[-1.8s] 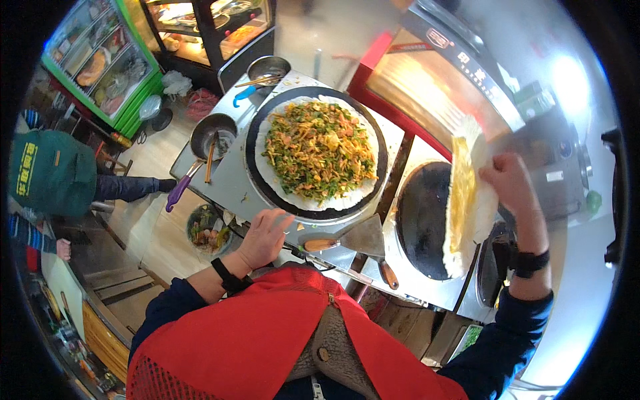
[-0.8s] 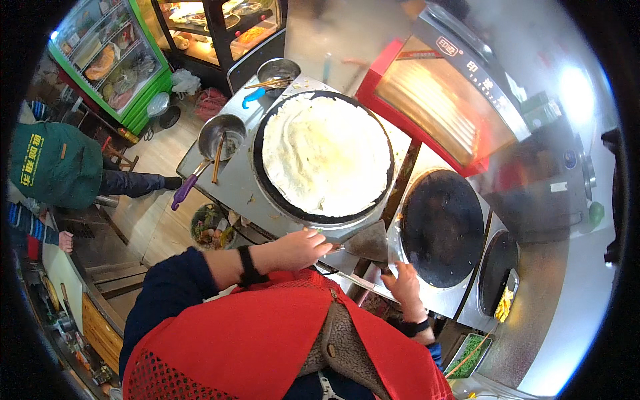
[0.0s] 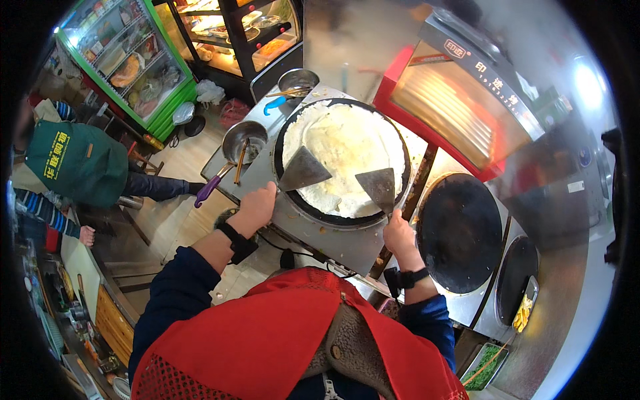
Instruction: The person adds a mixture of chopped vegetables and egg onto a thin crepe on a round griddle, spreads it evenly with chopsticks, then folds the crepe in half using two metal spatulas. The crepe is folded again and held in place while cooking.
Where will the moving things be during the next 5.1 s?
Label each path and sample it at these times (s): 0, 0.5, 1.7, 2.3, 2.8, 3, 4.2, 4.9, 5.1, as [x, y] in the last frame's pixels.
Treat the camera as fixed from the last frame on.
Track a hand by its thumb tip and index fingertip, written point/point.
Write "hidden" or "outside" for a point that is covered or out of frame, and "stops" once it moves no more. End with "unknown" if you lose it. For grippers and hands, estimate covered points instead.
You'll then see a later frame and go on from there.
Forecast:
metal spatula with wooden handle: [298, 173] [301, 174] [301, 174] [301, 174] [301, 173] [301, 166] [385, 256] [355, 193] [345, 189]
metal spatula with wooden handle: [380, 192] [379, 192] [378, 192] [379, 193] [379, 192] [391, 201] [411, 229] [432, 238] [399, 234]
left hand: [269, 198]/[267, 193] [271, 200]/[270, 196] [272, 202]/[273, 194] [272, 201]/[272, 195] [271, 202]/[271, 195] [277, 203]/[273, 195] [353, 275]/[359, 260] [321, 225]/[320, 212] [314, 223]/[311, 212]
right hand: [390, 225]/[397, 220] [383, 227]/[396, 221] [382, 227]/[393, 219] [380, 228]/[393, 221] [378, 225]/[393, 220] [392, 232]/[394, 233] [399, 266]/[408, 261] [416, 272]/[422, 266] [395, 273]/[403, 266]

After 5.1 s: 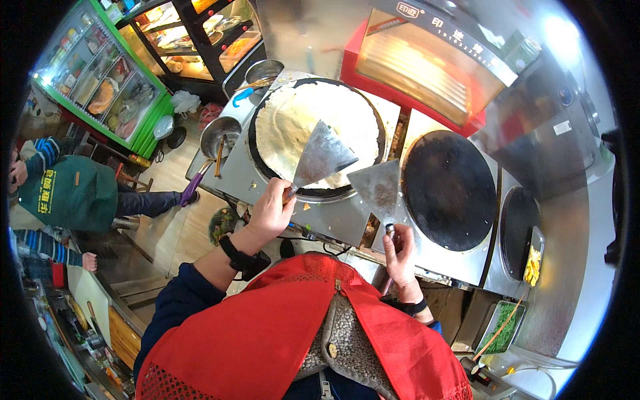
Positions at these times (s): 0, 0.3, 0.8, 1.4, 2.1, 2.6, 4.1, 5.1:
metal spatula with wooden handle: [318, 160] [314, 176] [299, 175] [332, 219] [329, 187] [323, 185] [269, 156] [275, 149]
metal spatula with wooden handle: [380, 194] [361, 187] [398, 198] [383, 198] [365, 201] [359, 197] [363, 167] [363, 154]
left hand: [294, 199]/[289, 188] [287, 203]/[286, 192] [280, 215]/[277, 203] [296, 233]/[302, 222] [297, 219]/[299, 209] [298, 217]/[298, 209] [253, 192]/[250, 185] [255, 183]/[253, 177]
right hand: [387, 237]/[394, 229] [375, 231]/[383, 221] [394, 235]/[404, 229] [384, 232]/[391, 229] [374, 235]/[381, 231] [369, 232]/[376, 228] [371, 202]/[379, 195] [375, 189]/[379, 183]

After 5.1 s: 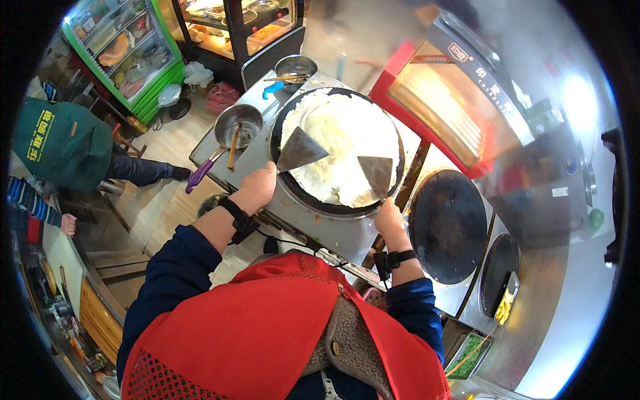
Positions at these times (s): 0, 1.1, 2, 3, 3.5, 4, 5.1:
metal spatula with wooden handle: [295, 153] [262, 149] [267, 160] [293, 161] stops
left hand: [267, 183]/[266, 175] [264, 185]/[265, 188] [265, 192]/[270, 189] [266, 185]/[265, 182] stops
right hand: [382, 213]/[387, 207] [373, 215]/[389, 206] [379, 212]/[392, 204] [388, 221]/[393, 215] [377, 225]/[385, 220] stops

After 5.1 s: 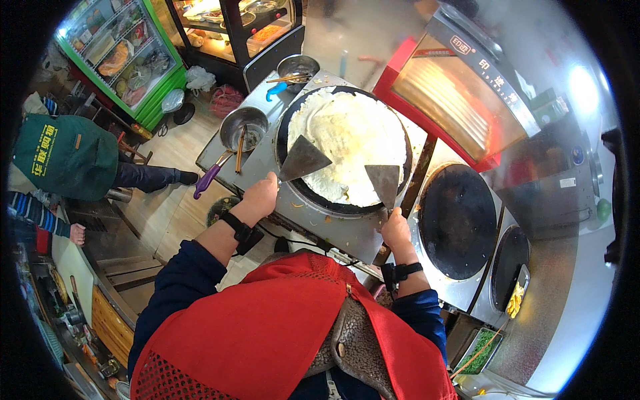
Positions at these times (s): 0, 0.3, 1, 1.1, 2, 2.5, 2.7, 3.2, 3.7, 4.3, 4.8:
metal spatula with wooden handle: [299, 162] [299, 162] [299, 161] [299, 161] [299, 162] [299, 162] [299, 162] [305, 177] [306, 177] [305, 177] [291, 172]
left hand: [270, 194]/[268, 186] [271, 193]/[269, 186] [269, 194]/[268, 186] [269, 195]/[268, 186] [274, 191]/[269, 186] [274, 191]/[269, 186] [275, 190]/[269, 186] [273, 205]/[272, 199] [272, 208]/[272, 200] [273, 207]/[272, 199] [277, 198]/[270, 203]

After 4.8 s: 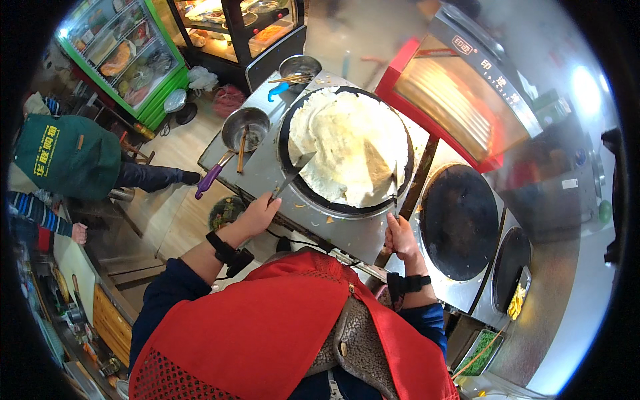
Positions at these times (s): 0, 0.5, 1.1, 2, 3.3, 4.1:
metal spatula with wooden handle: [293, 172] [305, 155] [306, 156] [314, 183] stops
metal spatula with wooden handle: [395, 190] [394, 192] [384, 180] [384, 180] [379, 183] [375, 190]
left hand: [279, 198]/[272, 203] [278, 184]/[269, 180] [277, 183]/[276, 177] [278, 207]/[279, 200] stops
right hand: [389, 214]/[390, 229] [385, 233]/[395, 232] [385, 218]/[393, 211] [380, 219]/[393, 212] [385, 223]/[391, 218] [377, 230]/[385, 223]

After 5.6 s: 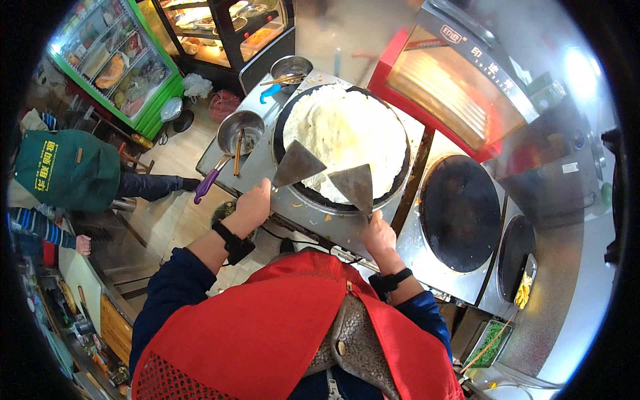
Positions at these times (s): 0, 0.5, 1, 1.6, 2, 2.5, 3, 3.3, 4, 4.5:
metal spatula with wooden handle: [293, 167] [302, 154] [303, 155] [302, 155] [327, 182] [328, 182] [327, 181] [327, 181] [329, 183] [315, 180]
metal spatula with wooden handle: [357, 189] [379, 178] stops
left hand: [264, 199]/[263, 191] [276, 181]/[274, 177] [277, 182]/[274, 178] [276, 182]/[275, 178] [294, 202]/[293, 196] [294, 209]/[294, 199] [294, 208]/[294, 200] [295, 206]/[294, 200] [298, 210]/[299, 203] [287, 206]/[285, 199]
right hand: [372, 226]/[377, 221] [385, 215]/[390, 210] [382, 217]/[390, 209] stops

